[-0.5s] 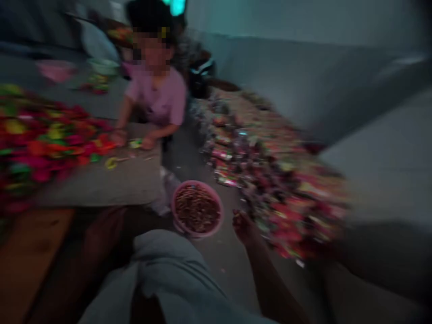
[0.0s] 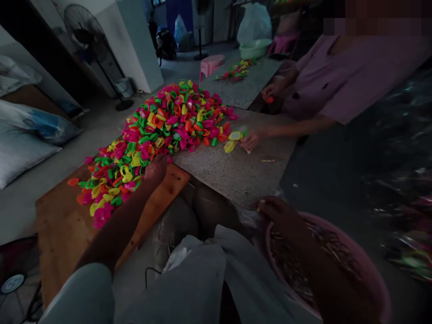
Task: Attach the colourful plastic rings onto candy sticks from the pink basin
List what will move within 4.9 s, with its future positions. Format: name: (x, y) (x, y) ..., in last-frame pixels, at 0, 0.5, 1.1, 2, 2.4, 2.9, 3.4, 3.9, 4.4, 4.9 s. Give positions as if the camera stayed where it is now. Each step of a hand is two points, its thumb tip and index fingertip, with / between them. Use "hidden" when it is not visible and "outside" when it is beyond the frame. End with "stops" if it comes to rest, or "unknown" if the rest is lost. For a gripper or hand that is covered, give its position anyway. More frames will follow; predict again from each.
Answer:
striped candy stick: hidden (232, 195) (215, 184) (210, 182) hidden hidden hidden hidden hidden hidden
left hand: (164, 164)/(169, 157) (171, 163)/(172, 163) (206, 198)/(206, 194) (205, 189)/(205, 184) (205, 189)/(206, 183) (203, 189)/(205, 185) (204, 189)/(204, 187) (202, 190)/(206, 184) (201, 190)/(206, 185) (205, 188)/(206, 183)
right hand: (258, 202)/(258, 202) (230, 195)/(231, 195) (211, 185)/(212, 186) (213, 183)/(210, 182) (210, 182)/(207, 181) (209, 183)/(205, 182) (208, 184)/(207, 186) (209, 185)/(208, 187) (209, 184)/(208, 186) (210, 182)/(206, 183)

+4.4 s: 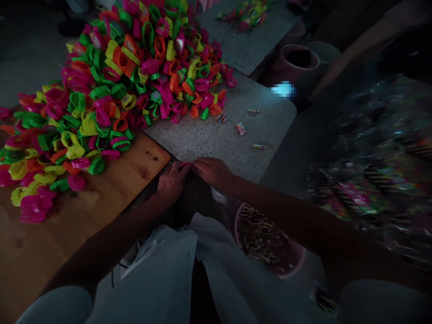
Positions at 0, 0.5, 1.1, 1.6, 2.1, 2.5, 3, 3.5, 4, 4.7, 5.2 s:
pink plastic ring: (185, 166) (185, 166) (183, 165) (184, 167) (184, 166) (223, 120) (251, 109) stops
striped candy stick: hidden hidden (192, 165) (207, 150) (221, 136) (232, 125) (248, 122) (262, 119) stops
striped candy stick: hidden hidden hidden hidden hidden hidden hidden (228, 134) (216, 144) (209, 161) (201, 164)
left hand: (183, 174)/(189, 167) (187, 172)/(188, 166) (186, 172)/(189, 167) (187, 172)/(190, 166) (187, 172)/(190, 167) (172, 158)/(172, 148) (178, 127)/(183, 117) (207, 114)/(204, 115) (179, 159)/(180, 157) (178, 167)/(187, 160) (186, 165)/(187, 163)
right hand: (193, 168)/(191, 170) (194, 166)/(190, 166) (196, 167)/(192, 166) (193, 167)/(189, 167) (191, 169)/(191, 171) (233, 129)/(229, 128) (255, 110)/(253, 112) (234, 132)/(233, 139) (219, 147)/(217, 149) (212, 165)/(208, 167) (202, 165)/(200, 166)

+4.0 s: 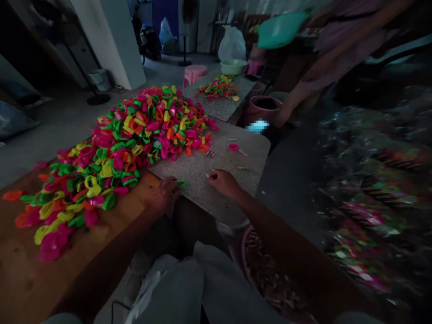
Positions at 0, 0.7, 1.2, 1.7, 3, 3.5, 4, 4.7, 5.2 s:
green plastic ring: (182, 184) (184, 189) (184, 189) (186, 196) (187, 200) (183, 197) (187, 203) (187, 197) (187, 198)
striped candy stick: (208, 176) (204, 191) (196, 194) (193, 194) (193, 196) (199, 193) (198, 196) (191, 196) hidden
left hand: (178, 190)/(179, 189) (177, 198)/(185, 190) (184, 195)/(185, 193) (187, 201)/(188, 198) (187, 201)/(186, 200) (182, 192)/(182, 195) (185, 200)/(186, 206) (184, 201)/(184, 203) (182, 201)/(183, 202)
right hand: (211, 178)/(209, 179) (206, 193)/(204, 195) (197, 194)/(196, 195) (194, 195)/(192, 193) (194, 197)/(189, 195) (196, 194)/(194, 194) (197, 196)/(195, 195) (192, 197)/(188, 196) (193, 199)/(190, 199)

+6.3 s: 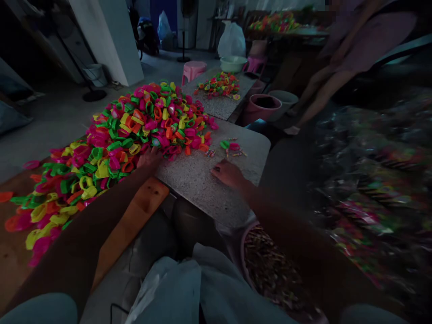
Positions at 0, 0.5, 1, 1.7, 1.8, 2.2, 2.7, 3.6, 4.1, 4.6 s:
pink plastic ring: hidden (183, 186) (188, 190) (190, 197) (190, 197) (192, 204) (186, 199) (183, 202) (185, 201) (182, 198)
striped candy stick: (217, 169) (213, 178) (208, 189) (199, 194) (198, 194) (195, 197) (194, 201) (192, 197) stops
left hand: (159, 158)/(162, 158) (180, 191)/(181, 192) (185, 197)/(187, 194) (192, 203)/(192, 200) (191, 202)/(192, 201) (192, 202)/(193, 206) (187, 199)/(183, 196) (182, 199)/(183, 202) (184, 199)/(184, 200) (180, 198)/(185, 190)
right hand: (214, 168)/(216, 171) (209, 190)/(208, 191) (210, 192)/(208, 189) (199, 197)/(194, 192) (198, 198)/(195, 195) (197, 199)/(193, 197) (195, 202)/(193, 202) (194, 198)/(187, 196) stops

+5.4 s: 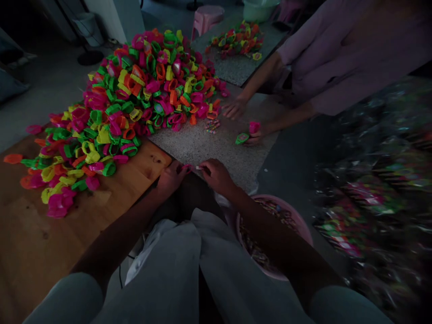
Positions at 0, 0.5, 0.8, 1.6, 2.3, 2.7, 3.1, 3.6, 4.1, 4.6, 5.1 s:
pink plastic ring: (185, 168) (188, 169) (188, 169) (187, 168) (193, 166) (194, 165) (191, 167) (189, 168) (189, 176) (194, 170) (226, 137)
striped candy stick: (198, 167) (193, 168) (192, 167) hidden hidden hidden hidden (197, 170) (198, 177) (215, 152) (229, 132)
left hand: (187, 168)/(183, 169) (186, 170)/(184, 172) (186, 170)/(185, 173) (187, 169)/(183, 172) (194, 163)/(191, 168) (193, 164)/(190, 167) (192, 164)/(190, 163) (194, 173)/(194, 163) (194, 180)/(194, 172) (197, 174)/(198, 164) (191, 128)/(191, 124)
right hand: (201, 169)/(199, 169) (193, 167)/(193, 168) (192, 168)/(192, 169) (190, 169)/(190, 171) (196, 164)/(195, 164) (197, 165)/(196, 166) (196, 165)/(196, 165) (198, 170)/(196, 173) (197, 178)/(194, 180) (201, 170)/(198, 173) unknown

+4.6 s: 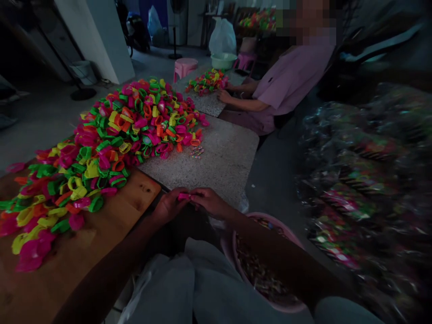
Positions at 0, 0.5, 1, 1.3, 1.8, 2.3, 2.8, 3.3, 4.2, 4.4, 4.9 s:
pink plastic ring: (184, 197) (210, 163) (229, 139) stops
orange plastic ring: hidden hidden (179, 154) (170, 183) (167, 196) (171, 196) (174, 196) (176, 202) (175, 199) (178, 203) (178, 199)
striped candy stick: (202, 177) (212, 157) (221, 141) stops
striped candy stick: hidden hidden hidden (187, 156) (190, 180) (193, 187) (180, 195) (181, 195) stops
left hand: (187, 200)/(187, 191) (179, 156)/(178, 152) (179, 161)/(179, 161) (170, 189)/(169, 189) (168, 202)/(167, 195) (172, 201)/(173, 197) (172, 198)/(174, 197) (179, 205)/(178, 206) (177, 202)/(180, 201) (178, 201)/(182, 205) (181, 203)/(183, 203)

